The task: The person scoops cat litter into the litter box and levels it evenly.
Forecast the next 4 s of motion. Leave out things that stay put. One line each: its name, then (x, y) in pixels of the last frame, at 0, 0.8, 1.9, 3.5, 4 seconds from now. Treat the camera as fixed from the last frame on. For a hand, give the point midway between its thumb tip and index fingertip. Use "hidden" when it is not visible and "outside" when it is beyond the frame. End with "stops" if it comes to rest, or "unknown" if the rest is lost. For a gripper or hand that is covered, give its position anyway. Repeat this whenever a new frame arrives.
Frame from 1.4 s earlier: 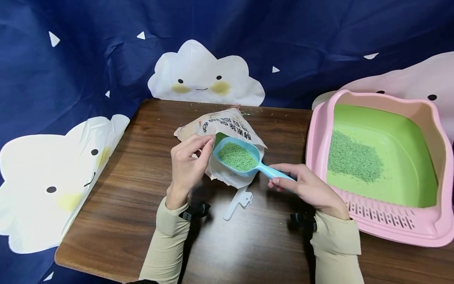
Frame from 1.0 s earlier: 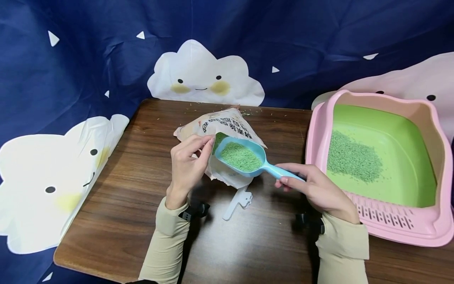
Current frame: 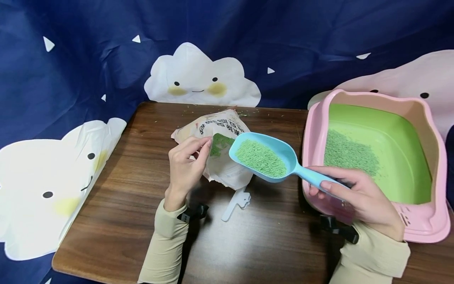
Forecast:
blue plastic litter scoop: (277, 162) (334, 145) (377, 141) (405, 161) (408, 162)
right hand: (320, 177) (373, 169) (408, 169) (424, 176) (422, 178)

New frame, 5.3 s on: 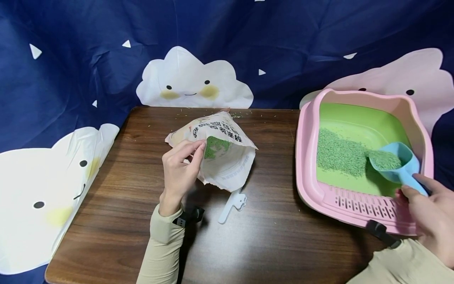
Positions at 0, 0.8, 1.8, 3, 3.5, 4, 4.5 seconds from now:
blue plastic litter scoop: (401, 165) (402, 168) (399, 158) (350, 142) (290, 164) (259, 168) (248, 168)
right hand: (413, 178) (414, 181) (406, 176) (393, 167) (338, 179) (291, 176) (273, 174)

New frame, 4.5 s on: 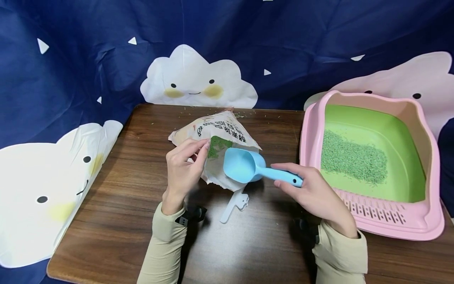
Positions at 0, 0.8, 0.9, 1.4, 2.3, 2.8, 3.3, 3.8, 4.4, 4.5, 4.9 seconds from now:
blue plastic litter scoop: (252, 168) (246, 169) (245, 169) (237, 166) (227, 160) (221, 154) (221, 154) (223, 153) (226, 150) stops
right hand: (278, 175) (267, 177) (265, 177) (255, 175) (239, 165) (231, 163) (229, 166) (235, 164) (242, 160) stops

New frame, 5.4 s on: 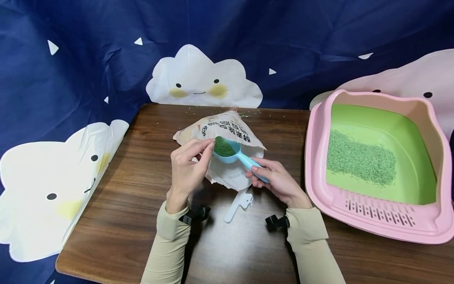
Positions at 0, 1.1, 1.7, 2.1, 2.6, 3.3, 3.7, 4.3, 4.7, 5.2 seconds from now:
blue plastic litter scoop: (234, 153) (246, 160) (254, 164) (258, 167) (268, 168) (292, 162) (304, 158) (355, 151) (385, 152) (381, 158)
right hand: (254, 164) (279, 174) (291, 176) (298, 179) (312, 180) (339, 180) (351, 178) (400, 179) (426, 183) (414, 188)

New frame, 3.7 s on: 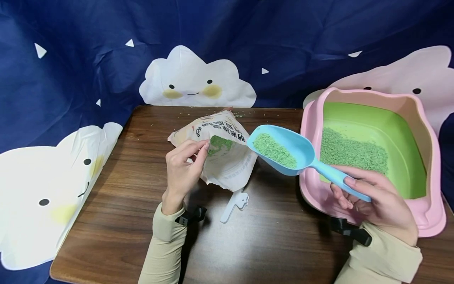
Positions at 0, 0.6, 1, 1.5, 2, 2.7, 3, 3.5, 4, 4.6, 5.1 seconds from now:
blue plastic litter scoop: (297, 156) (346, 148) (375, 148) (372, 154) (364, 160) (361, 164) (361, 163) (367, 161) (370, 158) (386, 154) (392, 148)
right hand: (343, 175) (390, 175) (415, 178) (404, 183) (391, 182) (384, 183) (385, 182) (390, 181) (394, 183) (410, 179) (414, 177)

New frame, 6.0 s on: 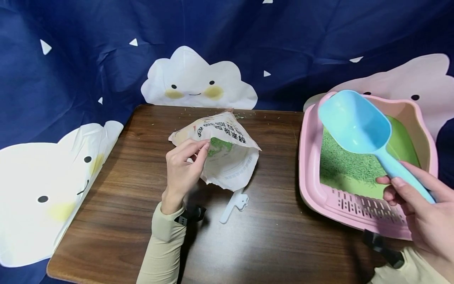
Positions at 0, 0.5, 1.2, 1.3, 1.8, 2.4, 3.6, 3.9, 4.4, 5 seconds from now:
blue plastic litter scoop: (369, 138) (332, 134) (277, 132) (274, 135) (270, 145) (269, 150) stops
right hand: (398, 171) (362, 163) (290, 159) (287, 160) (281, 164) (280, 164) (273, 169) (275, 168) (274, 169) (271, 160)

